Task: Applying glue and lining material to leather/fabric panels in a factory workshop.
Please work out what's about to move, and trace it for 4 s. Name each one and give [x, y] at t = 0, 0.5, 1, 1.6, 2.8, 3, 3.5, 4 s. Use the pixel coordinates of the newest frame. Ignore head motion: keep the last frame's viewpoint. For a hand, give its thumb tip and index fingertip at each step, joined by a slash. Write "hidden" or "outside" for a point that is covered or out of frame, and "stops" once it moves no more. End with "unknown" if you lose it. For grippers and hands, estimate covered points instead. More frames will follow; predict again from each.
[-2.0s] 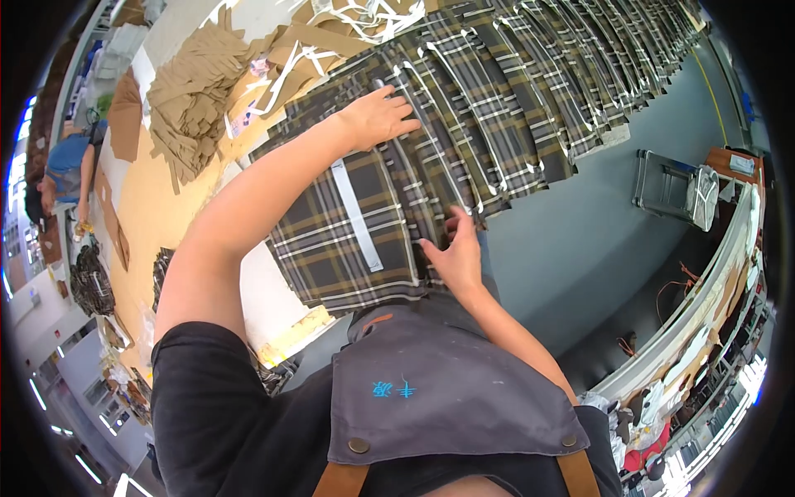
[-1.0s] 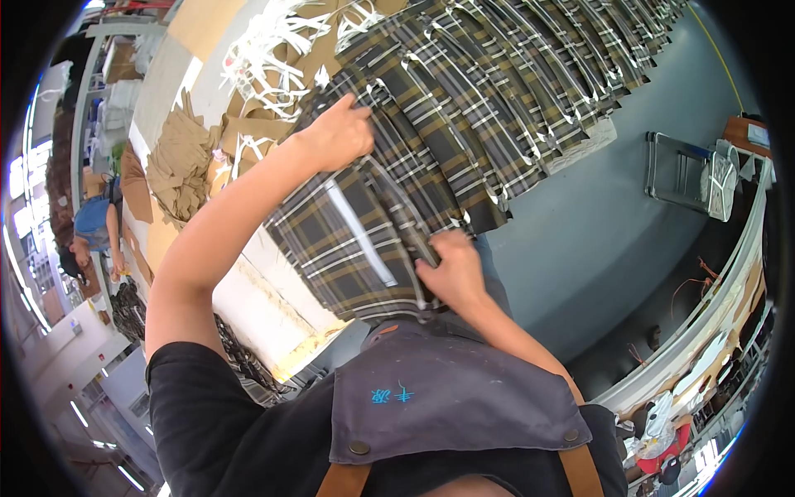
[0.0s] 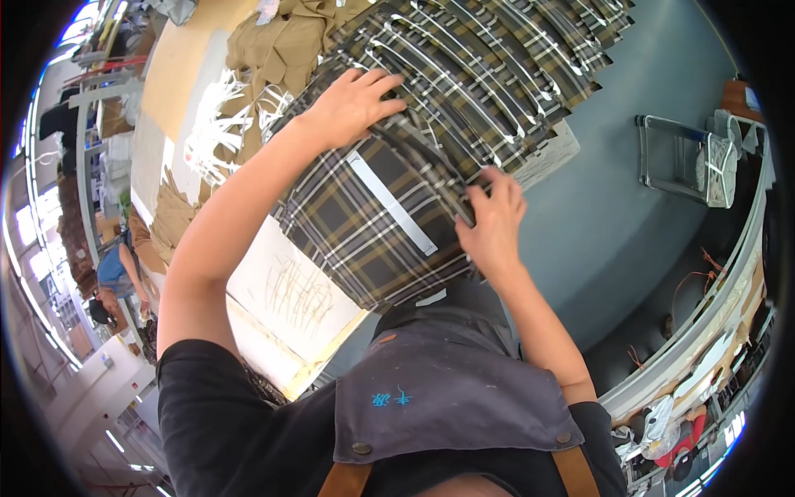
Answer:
stack of plaid fabric panels: [379, 217] [383, 209] [407, 156] [458, 102] outside outside outside outside
left hand: [362, 131]/[396, 109] [368, 132]/[395, 104] [375, 59]/[404, 54] [414, 31]/[426, 34] outside outside outside outside
right hand: [460, 219]/[468, 189] [457, 213]/[482, 189] [498, 175]/[509, 159] [527, 135]/[527, 116] [605, 29]/[607, 10] [608, 30]/[612, 7] [607, 28]/[600, 5] outside

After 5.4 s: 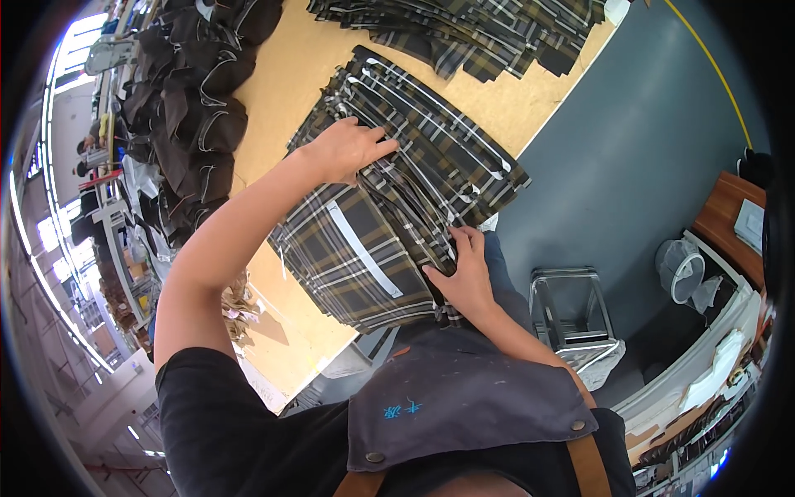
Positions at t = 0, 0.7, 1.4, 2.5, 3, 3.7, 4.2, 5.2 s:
stack of plaid fabric panels: [363, 246] [346, 259] [344, 268] [414, 163] [416, 167] [442, 190] [480, 109] outside
left hand: [351, 179]/[389, 147] [311, 212]/[327, 205] [311, 219]/[324, 214] [398, 105]/[412, 40] [338, 125]/[317, 89] [364, 189]/[364, 157] [390, 171]/[380, 142] [463, 73]/[444, 72]
right hand: [429, 268]/[452, 227] [415, 295]/[426, 240] [384, 234]/[383, 220] [576, 157]/[562, 148] [496, 266]/[492, 241] [535, 228]/[525, 218] [597, 145]/[588, 110] outside

